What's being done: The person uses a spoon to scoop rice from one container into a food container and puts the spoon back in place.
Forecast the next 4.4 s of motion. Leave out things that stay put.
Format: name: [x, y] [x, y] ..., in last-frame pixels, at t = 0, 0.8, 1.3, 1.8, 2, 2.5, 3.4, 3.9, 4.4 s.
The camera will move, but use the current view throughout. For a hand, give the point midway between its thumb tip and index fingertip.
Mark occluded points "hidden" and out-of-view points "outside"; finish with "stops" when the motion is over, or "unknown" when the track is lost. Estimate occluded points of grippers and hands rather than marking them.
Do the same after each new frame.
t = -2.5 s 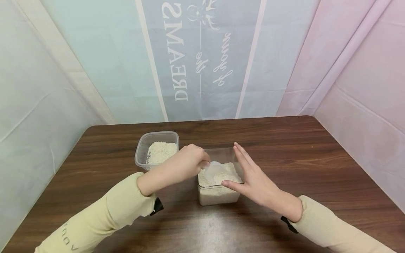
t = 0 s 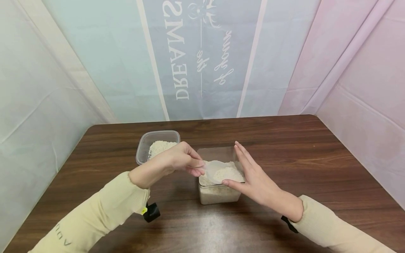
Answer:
translucent plastic scoop: [216, 169] [215, 168] [212, 165] [210, 161] [209, 159] [201, 154] [187, 147] [179, 145] [169, 144]
left hand: [207, 168] [200, 166] [196, 163] [193, 160] [191, 159] [184, 154] [169, 148] [159, 147] [152, 148]

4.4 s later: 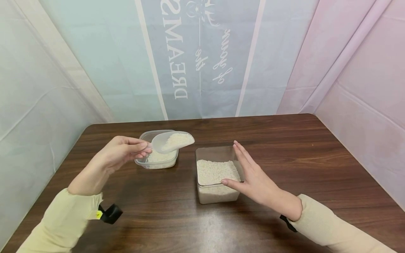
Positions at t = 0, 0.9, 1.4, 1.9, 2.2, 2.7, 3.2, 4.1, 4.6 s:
translucent plastic scoop: [168, 143] [154, 142] [149, 143] [145, 144] [144, 145] [140, 147] [137, 148] [137, 149] [133, 149]
left hand: [150, 147] [135, 148] [132, 149] [128, 150] [127, 150] [123, 153] [120, 153] [119, 152] [116, 151]

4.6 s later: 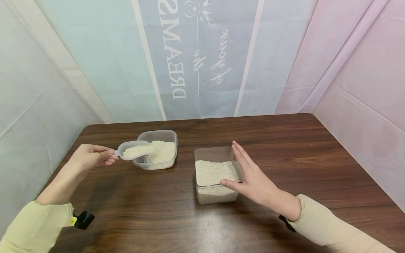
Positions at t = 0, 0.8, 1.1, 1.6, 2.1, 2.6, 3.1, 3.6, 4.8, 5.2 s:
translucent plastic scoop: [131, 150] [127, 150] [127, 150] [128, 147] [134, 143] [143, 142] [150, 142] [157, 141] [178, 145] [185, 148]
left hand: [114, 153] [111, 153] [111, 152] [112, 149] [118, 145] [126, 143] [132, 143] [139, 143] [160, 144] [167, 145]

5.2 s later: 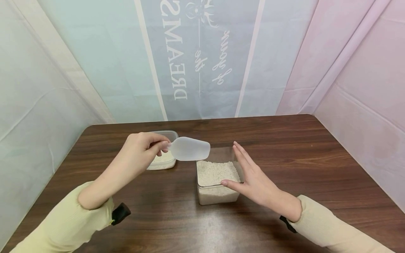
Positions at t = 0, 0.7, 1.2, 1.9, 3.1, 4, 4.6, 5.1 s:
translucent plastic scoop: [187, 148] [196, 151] [204, 154] [212, 159] [214, 163] [215, 170] [219, 172] [222, 172]
left hand: [169, 145] [182, 148] [191, 149] [202, 154] [207, 160] [208, 164] [213, 168] [214, 171]

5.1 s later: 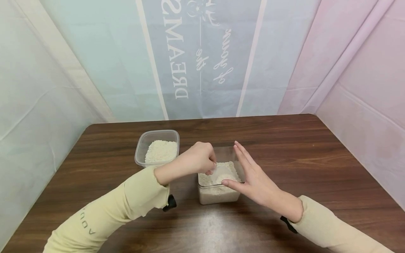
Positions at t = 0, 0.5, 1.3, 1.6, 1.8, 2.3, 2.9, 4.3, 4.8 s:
translucent plastic scoop: [223, 172] [221, 171] [219, 170] [218, 169] [217, 169] [215, 168] [211, 164] [197, 152] [186, 149]
left hand: [215, 171] [216, 167] [211, 164] [208, 164] [206, 165] [202, 164] [194, 160] [177, 153] [164, 151]

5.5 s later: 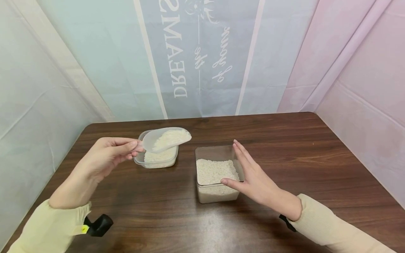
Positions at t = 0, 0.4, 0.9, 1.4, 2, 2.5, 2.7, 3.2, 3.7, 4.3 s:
translucent plastic scoop: [161, 141] [152, 139] [143, 138] [136, 139] [130, 141] [124, 144] [123, 146] [121, 150] stops
left hand: [140, 146] [131, 146] [123, 144] [115, 146] [109, 147] [104, 150] [102, 152] stops

